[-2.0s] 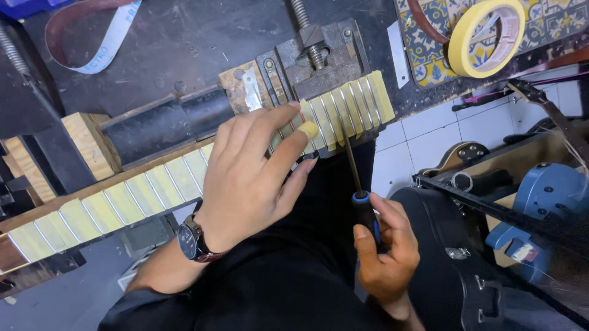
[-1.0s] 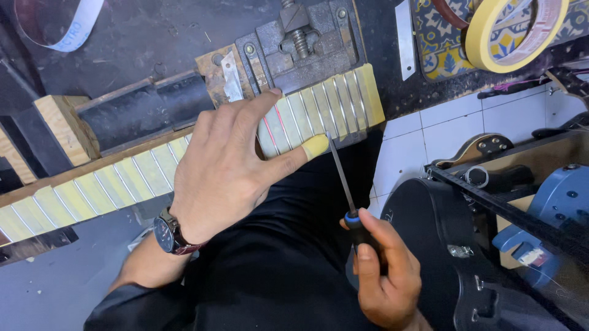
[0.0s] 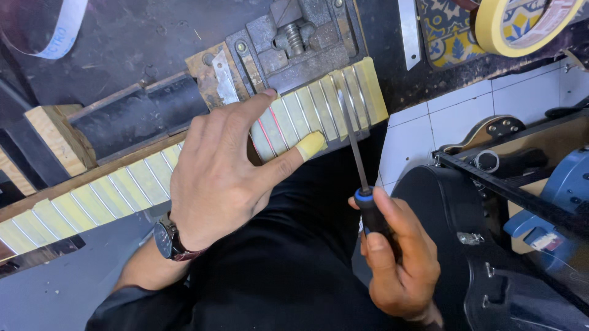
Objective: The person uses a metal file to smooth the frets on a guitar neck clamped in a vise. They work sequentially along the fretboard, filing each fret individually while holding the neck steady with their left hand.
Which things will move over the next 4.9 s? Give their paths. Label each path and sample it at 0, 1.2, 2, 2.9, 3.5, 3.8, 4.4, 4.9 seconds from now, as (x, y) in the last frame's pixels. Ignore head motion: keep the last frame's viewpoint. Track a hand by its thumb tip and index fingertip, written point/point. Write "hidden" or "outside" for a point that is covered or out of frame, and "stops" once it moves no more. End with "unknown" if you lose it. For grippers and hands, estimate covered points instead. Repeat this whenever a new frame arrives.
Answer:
metal file with black and blue handle: (364, 186) (357, 204) (356, 199) (353, 184) (341, 161) (344, 179) (349, 206) (345, 184)
left hand: (300, 157)/(267, 100) (306, 147)/(271, 101) (305, 147)/(271, 104) (308, 152)/(274, 99) (309, 155)/(272, 100) (312, 157)/(273, 99) (300, 152)/(304, 138) (304, 154)/(274, 105)
right hand: (375, 234)/(377, 192) (370, 246)/(369, 207) (372, 239)/(370, 201) (363, 229)/(370, 190) (355, 206)/(357, 163) (349, 218)/(353, 186) (354, 242)/(358, 217) (348, 213)/(349, 192)

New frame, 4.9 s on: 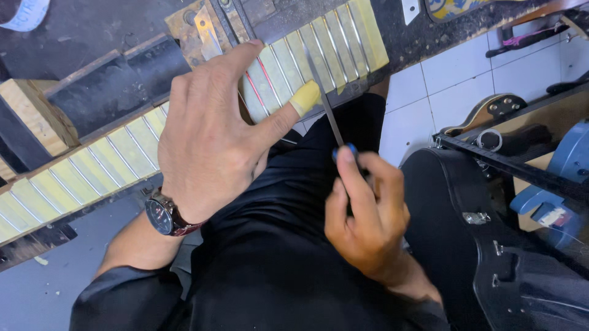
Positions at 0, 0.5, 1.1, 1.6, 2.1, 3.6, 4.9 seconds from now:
metal file with black and blue handle: (341, 144) (338, 141) (348, 164) (342, 153) (344, 160) (327, 118) (371, 158)
left hand: (293, 109)/(257, 56) (292, 114)/(256, 55) (277, 102)/(290, 93) (296, 109)/(252, 48) (291, 102)/(284, 89) (271, 87)/(282, 73) (289, 95)/(256, 48)
right hand: (345, 176)/(344, 152) (343, 180)/(354, 147) (352, 199)/(362, 173) (344, 189)/(349, 159) (343, 193)/(346, 170) (337, 158)/(323, 125) (386, 202)/(392, 163)

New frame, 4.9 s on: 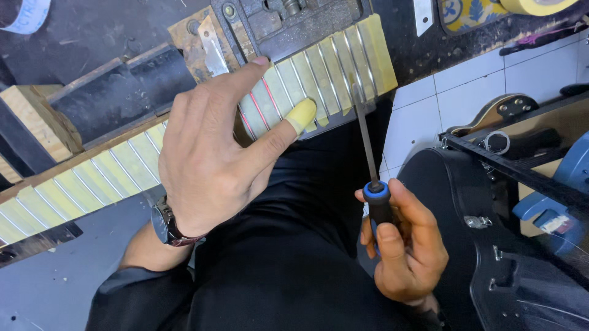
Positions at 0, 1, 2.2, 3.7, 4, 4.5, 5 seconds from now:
metal file with black and blue handle: (374, 180) (359, 183) (357, 191) (358, 187) (366, 207) (385, 194) (336, 183)
left hand: (292, 125)/(261, 73) (300, 132)/(263, 69) (310, 130)/(265, 67) (292, 120)/(295, 98) (292, 126)/(267, 94) (293, 131)/(257, 109) (270, 145)/(246, 102)
right hand: (386, 226)/(395, 186) (370, 223)/(375, 184) (365, 230)/(373, 197) (362, 232)/(375, 194) (364, 253)/(382, 215) (382, 249)/(405, 200) (349, 232)/(357, 185)

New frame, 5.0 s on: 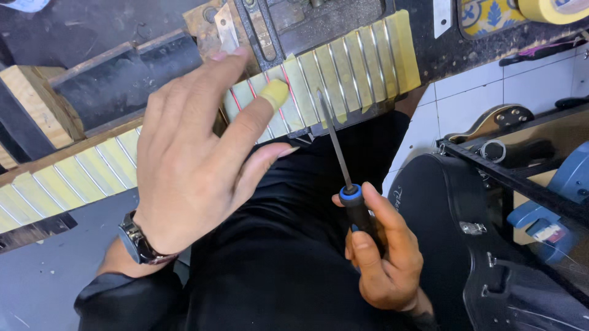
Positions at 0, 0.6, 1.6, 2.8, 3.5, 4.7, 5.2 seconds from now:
metal file with black and blue handle: (349, 185) (324, 131) (346, 179) (342, 124) (361, 184) (414, 191) (426, 180)
left hand: (291, 142)/(270, 97) (293, 127)/(268, 71) (289, 126)/(267, 70) (286, 117)/(278, 117) (301, 148)/(279, 113) (296, 157)/(289, 165) (289, 160)/(288, 161)
right hand: (361, 234)/(370, 188) (335, 180)/(334, 132) (361, 230)/(363, 190) (354, 175)/(360, 127) (372, 231)/(380, 187) (365, 203)/(377, 169) (368, 191)/(388, 152)

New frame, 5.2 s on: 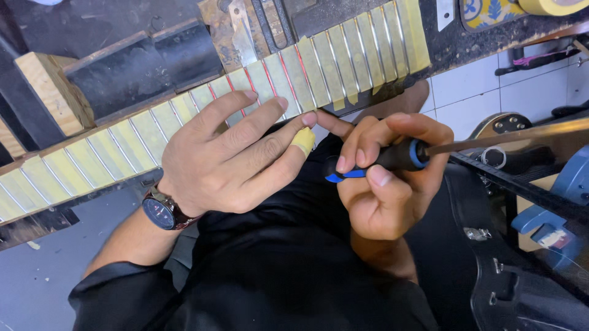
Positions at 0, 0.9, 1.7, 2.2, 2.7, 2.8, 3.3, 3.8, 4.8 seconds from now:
metal file with black and blue handle: (434, 151) (398, 157) (437, 170) (438, 164) (410, 173) (392, 173) (352, 165) (351, 156) (354, 174)
left hand: (298, 138)/(296, 142) (300, 131)/(288, 118) (316, 120)/(294, 117) (313, 112)/(284, 72) (318, 118)/(290, 69) (312, 128)/(287, 70) (304, 110)/(274, 48) (306, 109)/(278, 42) (310, 109)/(281, 46)
right hand: (376, 168)/(397, 124) (332, 134)/(353, 133) (370, 148)/(387, 140) (398, 197)/(430, 166) (414, 222)/(425, 170) (390, 225)/(407, 172) (351, 215)/(373, 173) (357, 198)/(373, 161) (357, 211)/(372, 181)

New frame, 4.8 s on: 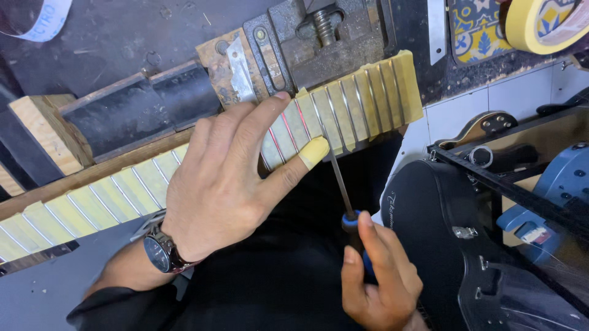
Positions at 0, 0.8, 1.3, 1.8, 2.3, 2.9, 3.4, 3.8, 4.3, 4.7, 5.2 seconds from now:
metal file with black and blue handle: (350, 211) (340, 177) (345, 188) (344, 195) (350, 204) (349, 204) (339, 163) (351, 207) (344, 195) (348, 183) (346, 196)
left hand: (309, 161)/(279, 101) (311, 158)/(281, 100) (309, 153)/(281, 101) (305, 157)/(278, 96) (296, 146)/(319, 130) (310, 164)/(283, 103) (310, 157)/(286, 103) (305, 157)/(302, 124) (306, 157)/(309, 128) (296, 152)/(314, 139) (312, 161)/(284, 104)
right hand: (353, 247)/(367, 220) (350, 219)/(360, 184) (355, 233)/(365, 193) (355, 236)/(365, 203) (355, 240)/(368, 215) (353, 240)/(366, 213) (356, 208)/(357, 162) (353, 241)/(363, 221) (343, 231)/(353, 207) (354, 228)/(367, 188) (349, 234)/(356, 206)

